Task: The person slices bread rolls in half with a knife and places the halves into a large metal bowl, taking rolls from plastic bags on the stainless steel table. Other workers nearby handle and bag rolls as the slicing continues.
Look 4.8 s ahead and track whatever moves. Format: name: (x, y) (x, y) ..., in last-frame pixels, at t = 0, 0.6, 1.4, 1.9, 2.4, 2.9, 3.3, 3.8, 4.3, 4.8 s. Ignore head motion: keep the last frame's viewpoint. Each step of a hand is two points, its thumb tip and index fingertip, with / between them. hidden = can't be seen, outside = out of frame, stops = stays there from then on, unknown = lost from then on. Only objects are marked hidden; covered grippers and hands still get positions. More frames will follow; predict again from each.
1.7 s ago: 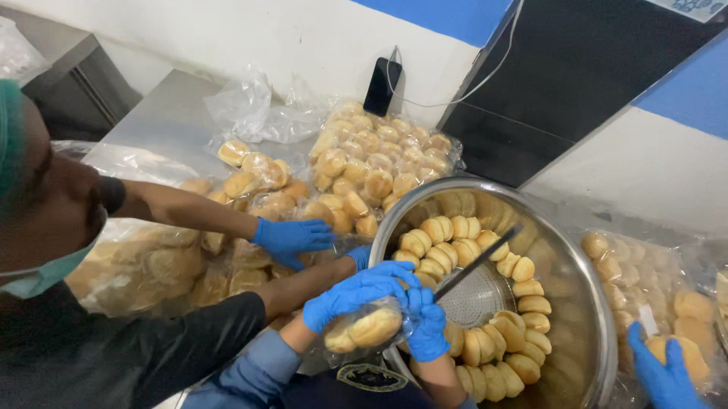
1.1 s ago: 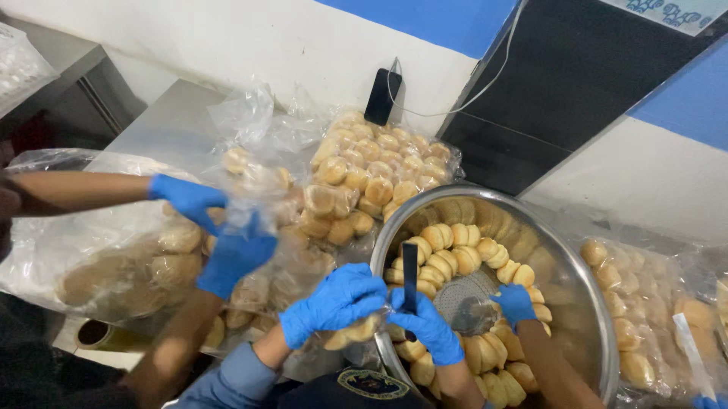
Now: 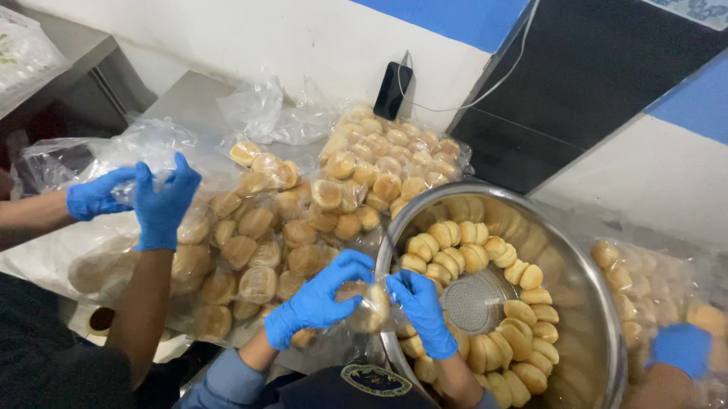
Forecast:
knife: (394, 254) (390, 246) hidden hidden (373, 212) (332, 221) (336, 254) (357, 237) (340, 246) (335, 252)
small clear plastic roll bag: (366, 312) (340, 317) (349, 301) (338, 278) (336, 270) (325, 264) (322, 279) (322, 282) (328, 275) (322, 260)
pair of bread rolls: (374, 308) (308, 281) (331, 270) (341, 264) (336, 255) (324, 255) (316, 270) (314, 276) (326, 268) (326, 253)
left hand: (361, 302)/(369, 281) (365, 288)/(356, 281) (346, 280)/(342, 277) (316, 260)/(319, 266) (304, 256)/(298, 260) (307, 258)/(311, 243) (319, 299)/(294, 270) (306, 288)/(289, 268) (322, 266)/(317, 254) (313, 252)/(322, 240)
right hand: (388, 281)/(389, 286) (376, 296)/(397, 260) (358, 267)/(367, 274) (348, 267)/(361, 261) (374, 238)/(379, 241) (334, 243)/(349, 228) (335, 263)/(346, 263) (333, 267)/(343, 250) (338, 267)/(351, 248) (332, 278)/(341, 269)

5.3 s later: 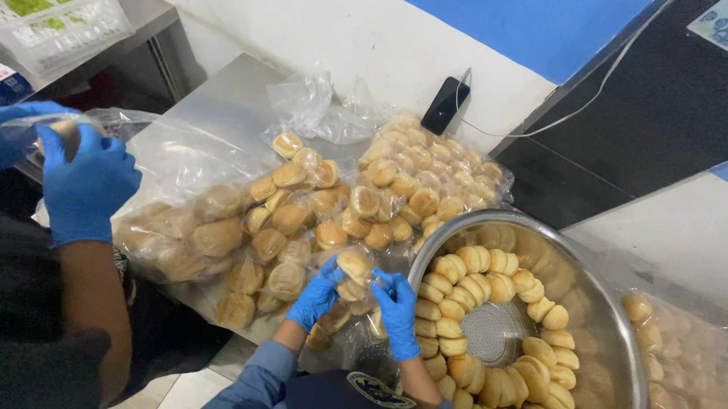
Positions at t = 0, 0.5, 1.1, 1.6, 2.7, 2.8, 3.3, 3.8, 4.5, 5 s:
knife: (380, 278) (377, 274) (428, 280) (435, 302) (387, 356) (417, 336) (387, 338) (387, 362) (404, 352) (405, 353)
small clear plastic roll bag: (355, 282) (356, 305) hidden hidden hidden hidden hidden hidden hidden hidden
pair of bread rolls: (354, 276) (348, 291) (386, 316) (382, 312) (374, 270) (384, 290) (394, 318) (412, 333) (431, 338) (419, 341)
left hand: (343, 266)/(349, 252) (339, 288)/(342, 264) (363, 302)/(383, 301) (355, 294)/(382, 288) (355, 274)/(374, 240) (361, 286)/(386, 254) (384, 320)/(402, 293) (395, 328)/(415, 303) (406, 340)/(434, 308) (398, 339)/(420, 307)
right hand: (374, 286)/(378, 276) (359, 292)/(377, 259) (397, 332)/(410, 309) (419, 344)/(418, 335) (394, 403)/(398, 394) (408, 402)/(421, 380) (527, 327)/(523, 320) (534, 327)/(534, 322) outside outside

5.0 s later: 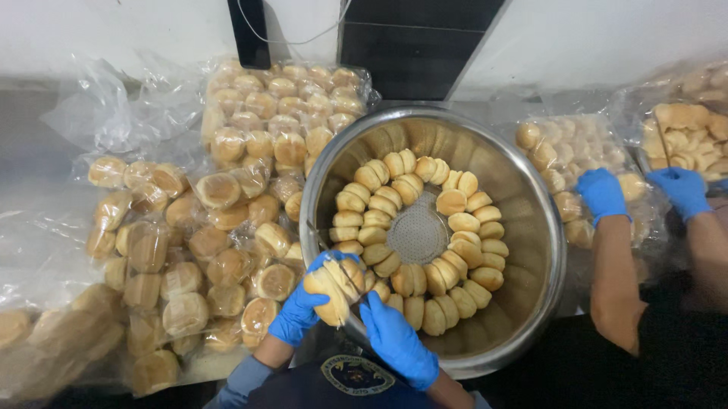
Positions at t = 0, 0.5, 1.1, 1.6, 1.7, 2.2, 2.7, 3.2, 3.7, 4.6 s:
knife: (356, 291) (348, 319) (429, 272) (422, 240) (443, 229) (454, 190) (440, 202) (433, 206) (288, 194) hidden
pair of bread rolls: (336, 289) (329, 280) (319, 267) (409, 246) (430, 228) (432, 199) (429, 197) (401, 191) stops
small clear plastic roll bag: hidden hidden hidden hidden hidden hidden hidden (266, 197) (278, 279) (305, 319)
pair of bread rolls: hidden hidden hidden hidden hidden hidden hidden (270, 192) (279, 279) (303, 325)
left hand: (320, 297)/(332, 252) (314, 287)/(338, 236) (304, 239)/(340, 222) (399, 228)/(405, 209) (414, 208)/(417, 193) (398, 214)/(407, 207) (408, 237)/(419, 206) (278, 207)/(258, 192) (260, 293)/(245, 260) (295, 320)/(287, 325)
right hand: (628, 158)/(639, 161) (642, 166)/(647, 167) (600, 174)/(604, 167) (601, 196)/(601, 193) (600, 200)/(598, 194) (617, 217)/(609, 203) (449, 203)/(465, 191) (409, 232)/(411, 223) (296, 251)/(294, 246) (311, 310)/(312, 292)

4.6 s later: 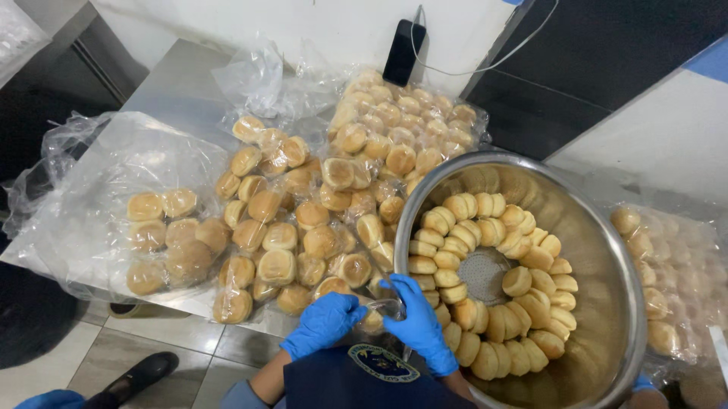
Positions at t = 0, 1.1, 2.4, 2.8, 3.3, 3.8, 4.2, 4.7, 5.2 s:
knife: hidden hidden (372, 235) (356, 220) (380, 231) (381, 232) (390, 242) (347, 223) (389, 143)
small clear plastic roll bag: (374, 315) (352, 275) (335, 262) (335, 275) (343, 286) (347, 291) (369, 293) (365, 295) (370, 197)
pair of bread rolls: (371, 319) (341, 268) (330, 256) (332, 273) (335, 284) (335, 278) (344, 289) (321, 319) (323, 287)
left hand: (364, 312)/(353, 314) (335, 279)/(322, 283) (339, 312)/(332, 272) (338, 296)/(314, 266) (320, 288)/(332, 280) (311, 278)/(329, 265) (327, 282)/(342, 275) (312, 313)/(328, 288) (311, 285)/(321, 260)
right hand: (386, 308)/(391, 292) (393, 267)/(395, 258) (357, 255)/(356, 255) (374, 182)/(368, 173) (407, 126)/(402, 125) (407, 264)/(415, 242) (387, 273)/(391, 259) (353, 271)/(354, 265) (366, 192)/(377, 177)

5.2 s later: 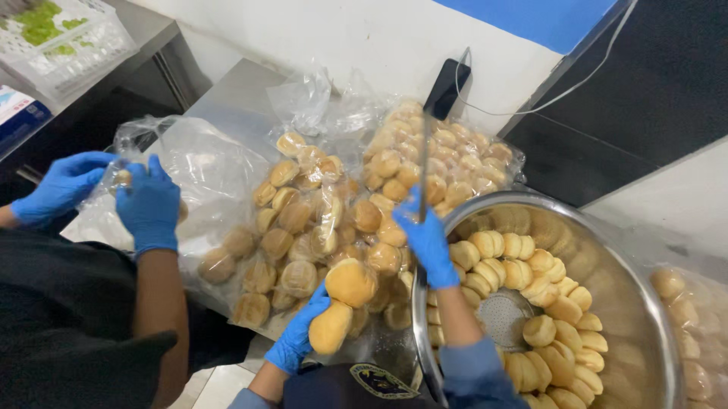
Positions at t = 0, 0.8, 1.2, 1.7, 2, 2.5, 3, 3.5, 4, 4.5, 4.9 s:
knife: (423, 173) (440, 282) (476, 299) (417, 320) (419, 333) (437, 329) (419, 330) (442, 299) (546, 319) (533, 296) (539, 310)
pair of bread rolls: (340, 303) (418, 327) (418, 322) (414, 290) (415, 286) (384, 272) (406, 292) (443, 329) (505, 347) (519, 310) (525, 304)
left hand: (330, 300)/(342, 277) (394, 301)/(408, 288) (393, 299)/(421, 301) (403, 293)/(408, 263) (407, 297)/(409, 257) (352, 259)/(386, 251) (393, 297)/(407, 262) (432, 319)/(449, 283) (483, 314)/(494, 322) (518, 308)/(511, 288) (518, 330)/(527, 310)
right hand: (395, 216)/(407, 203) (440, 335)/(431, 324) (452, 339)/(465, 327) (422, 366)/(424, 359) (410, 362)/(419, 343) (437, 386)/(442, 365) (418, 367)/(436, 349) (427, 365)/(437, 352) (576, 367)/(588, 351) (628, 391)/(619, 372) (547, 352)/(547, 339)

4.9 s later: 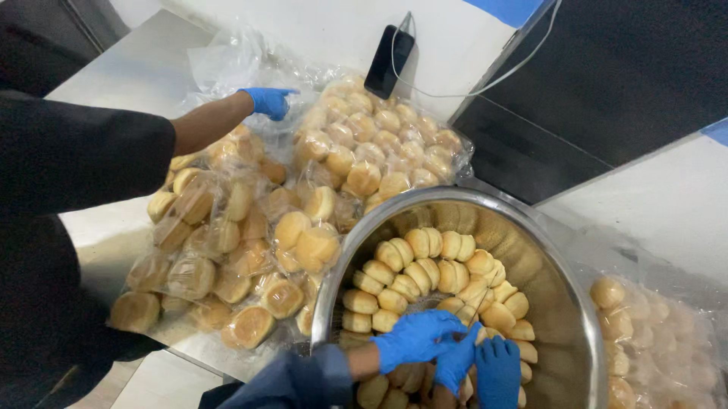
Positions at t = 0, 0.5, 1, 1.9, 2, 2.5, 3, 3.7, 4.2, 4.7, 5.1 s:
knife: (477, 314) (332, 209) (325, 248) (285, 247) (281, 246) (350, 288) (339, 256) (325, 211) (324, 233) (332, 244) (329, 271)
small plastic pack of rolls: hidden (318, 248) (296, 310) (284, 298) (277, 292) (313, 272) (327, 238) (286, 269) (297, 276) (289, 290) (292, 298)
left hand: (443, 341)/(455, 319) (291, 229)/(290, 230) (288, 340)/(301, 283) (267, 290)/(273, 281) (268, 286)/(269, 272) (309, 337)/(292, 332) (312, 269)/(315, 256) (266, 239)/(262, 234) (283, 263)/(271, 246) (259, 306)/(264, 294) (283, 322)/(267, 305)
right hand: (480, 358)/(480, 345) (318, 265)/(334, 246) (313, 319)/(320, 304) (307, 292)/(314, 279) (304, 282)/(309, 278) (352, 243)/(352, 248) (334, 249)/(346, 237) (331, 257)/(335, 255) (297, 262)/(314, 252) (302, 273)/(314, 269) (304, 286)/(316, 283)

